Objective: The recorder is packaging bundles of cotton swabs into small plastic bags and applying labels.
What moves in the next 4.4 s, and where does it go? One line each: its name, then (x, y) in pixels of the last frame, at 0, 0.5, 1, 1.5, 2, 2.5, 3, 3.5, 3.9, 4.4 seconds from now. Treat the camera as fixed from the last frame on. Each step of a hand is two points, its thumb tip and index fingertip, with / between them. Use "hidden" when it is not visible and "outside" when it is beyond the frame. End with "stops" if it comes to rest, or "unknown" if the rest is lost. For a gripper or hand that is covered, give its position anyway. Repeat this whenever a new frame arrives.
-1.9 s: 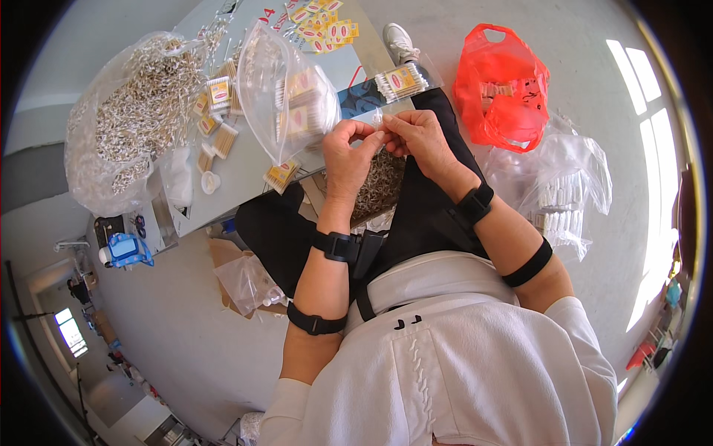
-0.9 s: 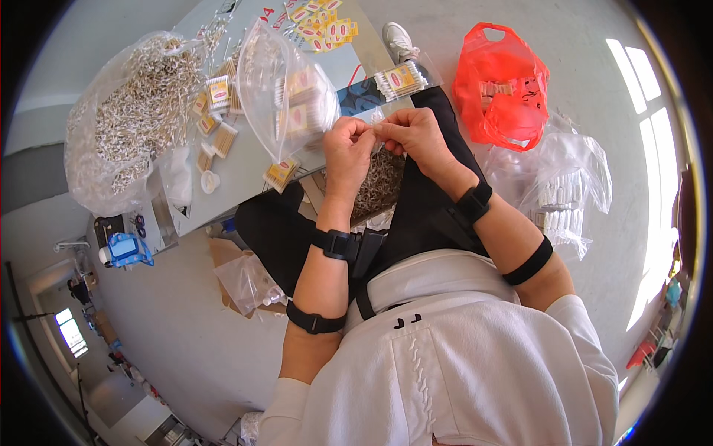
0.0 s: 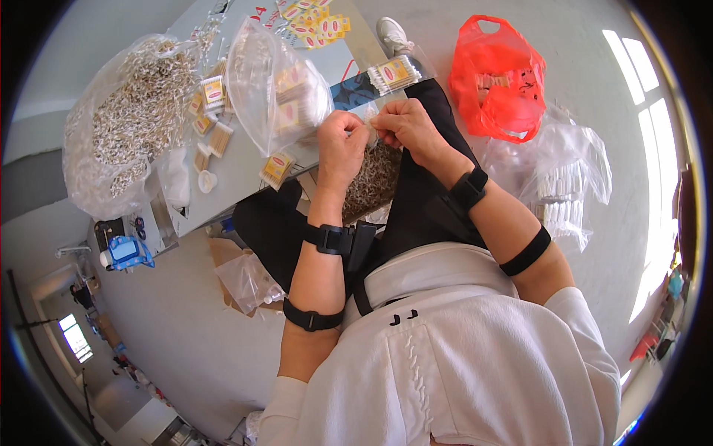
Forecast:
small clear bag of cotton swabs: (369, 118) (375, 121) (387, 125) (411, 141) (400, 139) (390, 141) stops
left hand: (364, 129)/(362, 132) (359, 126)/(359, 129) (345, 132)/(349, 136) (358, 147)/(356, 140) (359, 153)/(355, 134) (349, 147)/(342, 141) (358, 147)/(349, 136) (365, 152)/(352, 136) (338, 144)/(346, 135) (351, 149)/(346, 137)
right hand: (372, 120)/(377, 128) (385, 107)/(392, 121) (429, 102)/(409, 113) (447, 132)/(429, 111) (440, 124)/(418, 121) (437, 136)/(414, 122) (438, 131)/(416, 124) (436, 130)/(416, 120) (435, 131)/(415, 121) (434, 138)/(419, 125)

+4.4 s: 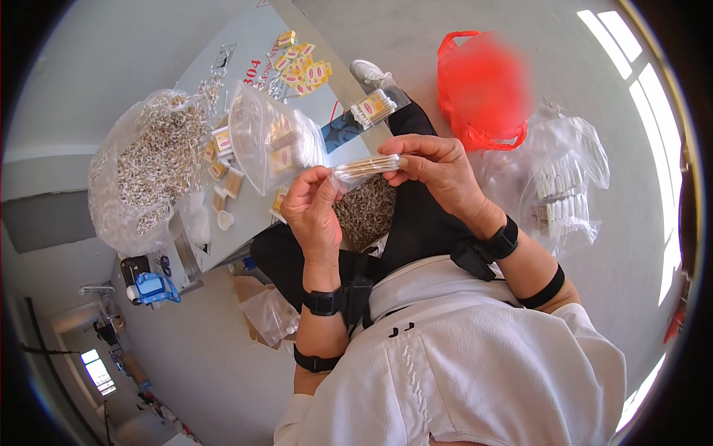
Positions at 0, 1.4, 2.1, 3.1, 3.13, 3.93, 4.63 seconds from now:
small clear bag of cotton swabs: (365, 168) (385, 152) (380, 157) (398, 153) (399, 153) (385, 163) (379, 158)
single wooden cotton swab: hidden (330, 175) (327, 184) (327, 189) (327, 189) (354, 236) (350, 226)
left hand: (334, 179)/(329, 169) (301, 187)/(303, 188) (302, 197)/(305, 197) (299, 200)/(300, 200) (298, 201)/(298, 201) (349, 201)/(347, 176) (351, 184)/(347, 176)
right hand: (401, 158)/(387, 149) (418, 141)/(408, 136) (410, 153)/(399, 138) (431, 154)/(422, 132) (431, 155)/(422, 133) (420, 166)/(413, 149) (408, 177)/(401, 159)

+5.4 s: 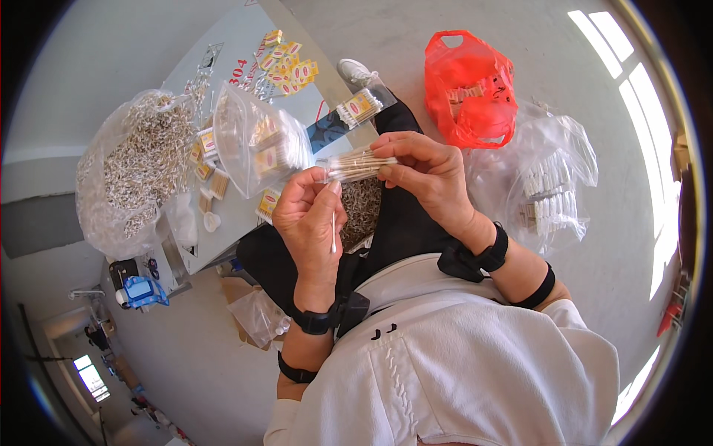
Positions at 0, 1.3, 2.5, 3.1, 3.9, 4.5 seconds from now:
small clear bag of cotton swabs: (359, 165) (391, 155) (387, 156) (387, 155) (386, 154) (380, 149)
single wooden cotton swab: (333, 225) hidden (328, 138) stops
left hand: (334, 183)/(328, 174) (327, 143)/(321, 131) (352, 163)/(355, 153) (354, 162)/(354, 156) (352, 158)/(350, 158) (346, 155)/(348, 156)
right hand: (386, 171)/(378, 153) (419, 157)/(413, 142) (409, 160)/(403, 146) (408, 160)/(404, 143) (410, 166)/(404, 141) (411, 157)/(402, 139)

